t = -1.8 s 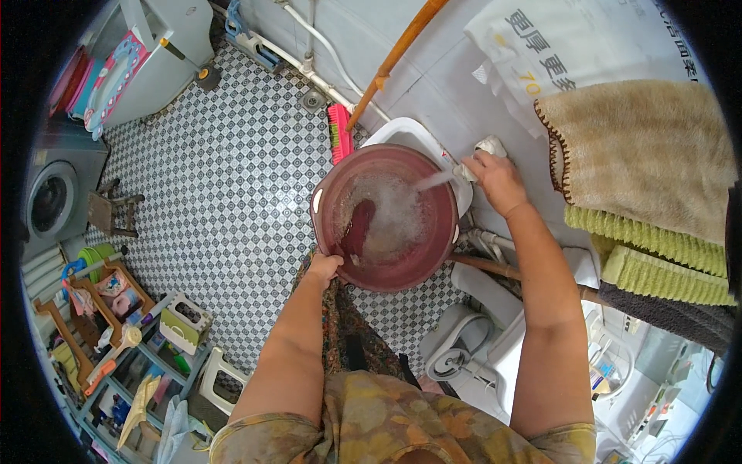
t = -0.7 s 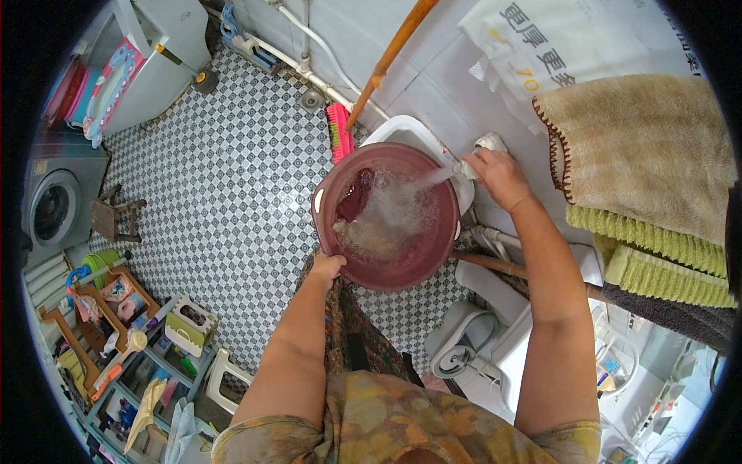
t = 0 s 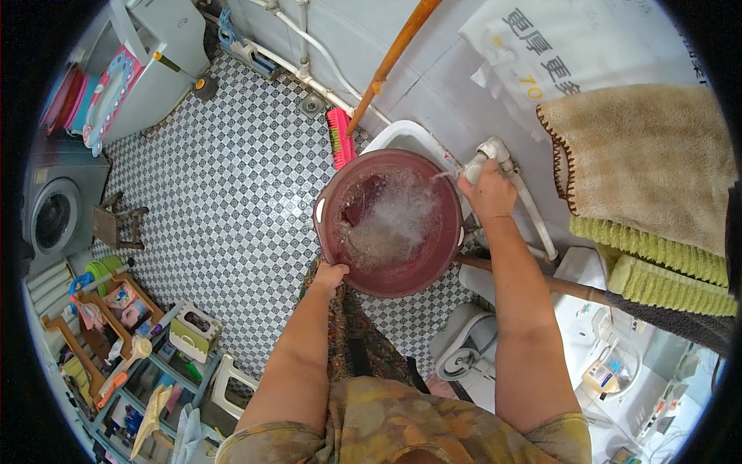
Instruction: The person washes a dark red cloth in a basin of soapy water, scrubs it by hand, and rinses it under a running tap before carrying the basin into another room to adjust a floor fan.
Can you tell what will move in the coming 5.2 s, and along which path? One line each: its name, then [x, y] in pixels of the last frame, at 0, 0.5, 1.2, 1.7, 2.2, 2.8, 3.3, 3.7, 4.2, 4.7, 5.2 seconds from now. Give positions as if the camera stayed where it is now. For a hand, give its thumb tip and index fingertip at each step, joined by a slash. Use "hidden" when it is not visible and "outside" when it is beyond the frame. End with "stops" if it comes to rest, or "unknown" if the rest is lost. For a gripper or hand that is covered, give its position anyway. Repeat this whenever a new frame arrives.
dark red plastic basin: [390, 223] [387, 223] [384, 226] [381, 230] [385, 258] [399, 359] [416, 432] [431, 456] outside outside outside
left hand: [350, 267]/[340, 263] [346, 268]/[341, 265] [339, 273]/[334, 261] [308, 197]/[316, 196] [331, 193]/[343, 196] [405, 293]/[411, 297] [460, 399]/[459, 402] [474, 436]/[471, 437] [486, 448]/[483, 450] [485, 455]/[483, 455] outside
right hand: [462, 180]/[484, 173] [461, 173]/[487, 173] [452, 238]/[451, 236] [445, 255]/[449, 255] [431, 309]/[425, 302] [397, 404]/[398, 396] [385, 461]/[385, 454] outside outside outside outside

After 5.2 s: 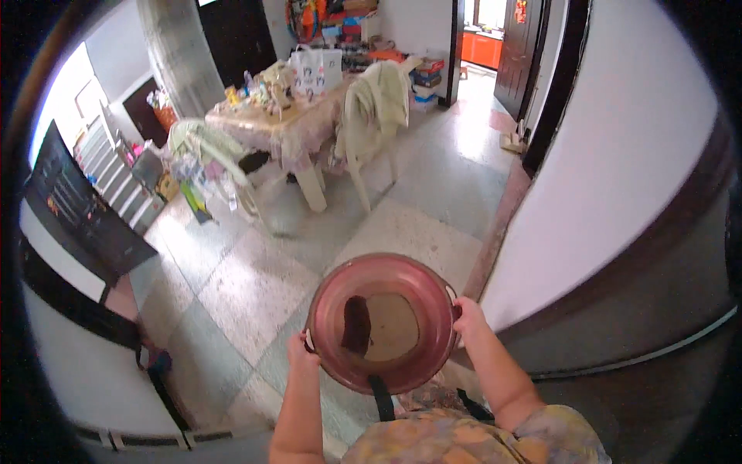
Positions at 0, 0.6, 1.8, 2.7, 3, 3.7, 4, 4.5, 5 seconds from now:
dark red plastic basin: [381, 322] [411, 191] [475, 109] [479, 73] [481, 66] [479, 56] [476, 54] [472, 50] [478, 47]
left hand: [304, 329]/[310, 323] [355, 175]/[357, 174] [446, 92]/[448, 93] [456, 64]/[457, 64] [459, 61]/[460, 61] [459, 54]/[460, 54] [458, 50]/[459, 50] [454, 47]/[456, 48] [463, 42]/[465, 44]
right hand: [453, 298]/[448, 296] [471, 196]/[468, 198] [512, 123]/[509, 123] [503, 79]/[501, 78] [503, 69]/[501, 69] [497, 57]/[495, 56] [494, 55]/[492, 55] stops

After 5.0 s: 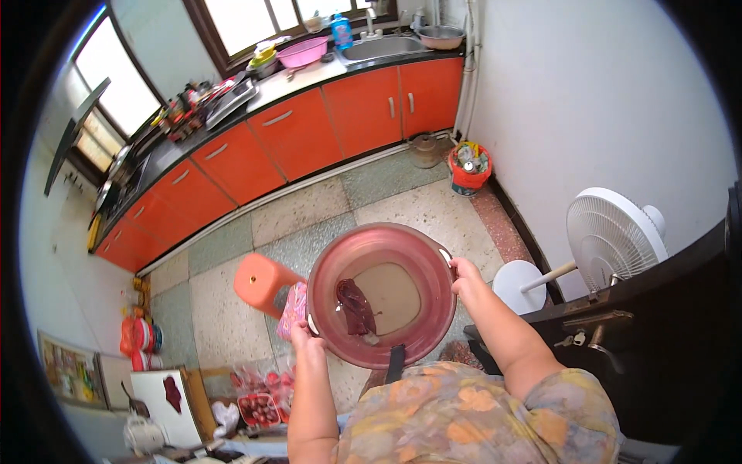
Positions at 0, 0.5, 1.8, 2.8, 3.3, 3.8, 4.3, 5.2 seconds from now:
dark red plastic basin: [381, 296] [388, 223] [407, 162] [409, 195] stops
left hand: [303, 318]/[311, 306] [316, 230]/[324, 224] [364, 157]/[371, 158] [373, 199]/[378, 199] [365, 196]/[364, 192] [326, 165]/[328, 163] [345, 137]/[346, 141] [329, 149]/[320, 160]
right hand: [448, 260]/[443, 260] [454, 216]/[450, 217] [451, 195]/[447, 194] [445, 214]/[444, 213] [431, 199]/[435, 197] [438, 219]/[446, 221] [427, 280]/[433, 288] [480, 302]/[476, 305]

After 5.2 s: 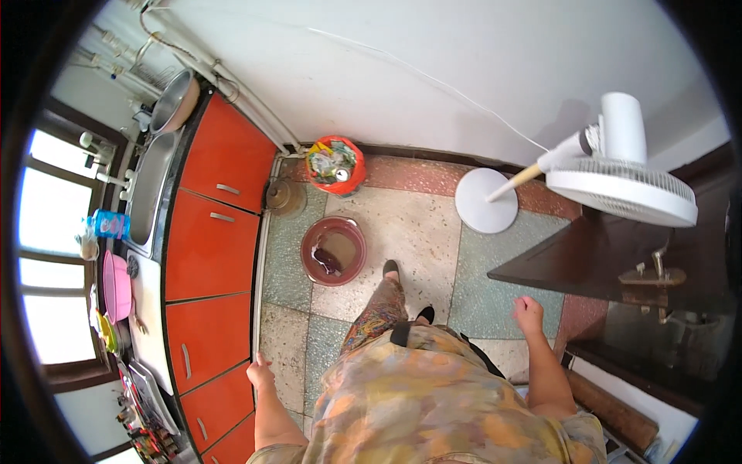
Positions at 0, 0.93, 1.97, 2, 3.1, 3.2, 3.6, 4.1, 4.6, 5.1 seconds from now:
white floor fan: [620, 174] [620, 174] [618, 225] [618, 226] [605, 205] [607, 203] [557, 168] [538, 168] [513, 160] [503, 140]
dark brown door with red decoration: [603, 255] [603, 255] [603, 255] [603, 255] [603, 255] [603, 255] [603, 255] [603, 255] [603, 255] [658, 281]
left hand: [259, 349]/[269, 363] [369, 182]/[369, 173] [574, 173]/[575, 149] [576, 173]/[577, 149] [567, 165]/[563, 145] [570, 165]/[563, 146] [515, 145]/[518, 127] [493, 146]/[498, 129] [452, 131]/[456, 119] [297, 215]/[293, 217]
right hand: [520, 301]/[517, 302] [516, 298]/[520, 295] [523, 354]/[520, 354] [522, 357]/[520, 357] [517, 359]/[512, 359] [518, 359]/[514, 359] [512, 348]/[507, 348] [587, 346]/[592, 344] [665, 346]/[679, 344] [665, 327]/[676, 325]

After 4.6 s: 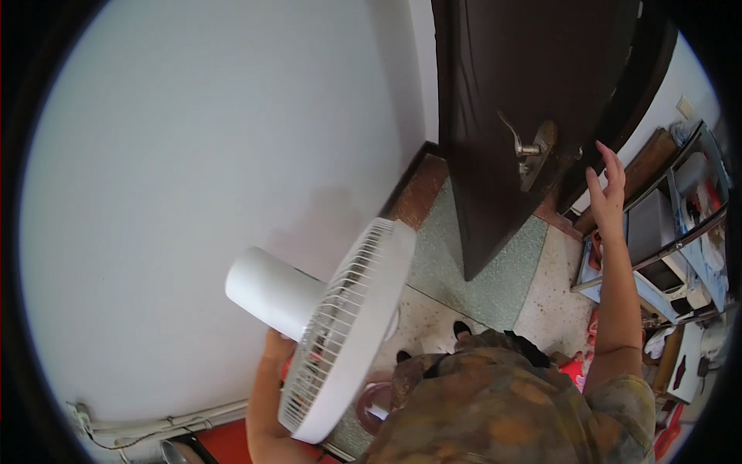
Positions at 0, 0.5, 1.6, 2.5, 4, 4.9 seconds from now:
white floor fan: [327, 319] [304, 330] stops
dark brown door with red decoration: [527, 116] [531, 106] [411, 103] [368, 149] [376, 307] [376, 307]
left hand: [297, 327]/[288, 315] [323, 453]/[324, 456] outside [547, 427]/[547, 426] [586, 382]/[585, 388] [534, 452]/[527, 456]
right hand: [594, 171]/[601, 146] [572, 165]/[577, 143] [456, 154]/[443, 134] [329, 126]/[314, 119] [339, 166]/[333, 161] [428, 353]/[416, 355]

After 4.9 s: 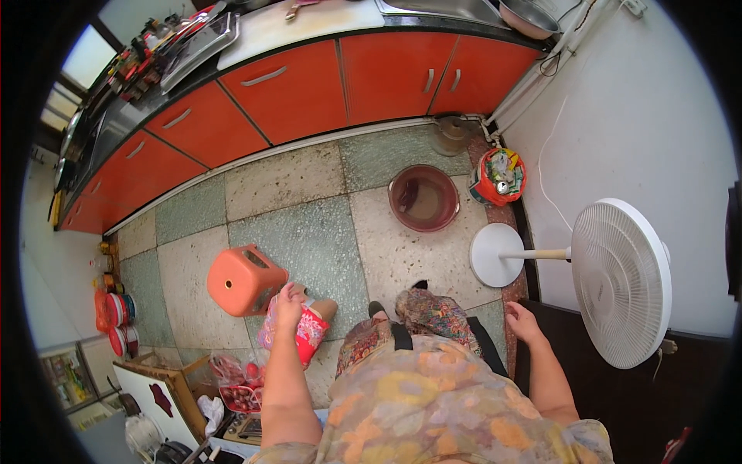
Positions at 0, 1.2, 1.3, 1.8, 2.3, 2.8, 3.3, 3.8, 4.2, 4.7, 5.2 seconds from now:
dark red cloth: [408, 195] [408, 195] [408, 195] [413, 200] [427, 201] [423, 201] [417, 206] [417, 200] [425, 202] [417, 208] [420, 200]
left hand: [294, 295]/[293, 283] [406, 207]/[398, 201] [403, 210]/[396, 201] [411, 205]/[401, 204] [407, 197]/[404, 201] [407, 205]/[400, 203] [408, 205]/[406, 202] [415, 198]/[421, 200] [423, 196]/[422, 202] [405, 204]/[400, 202] [422, 193]/[426, 199]
right hand: [508, 316]/[508, 304] [426, 209]/[426, 208] [414, 208]/[416, 207] [428, 205]/[427, 203] [454, 203]/[452, 201] [447, 199]/[446, 193] [423, 210]/[424, 209] [410, 203]/[415, 204] [431, 192]/[433, 196] [429, 206]/[436, 207] [412, 205]/[416, 206]

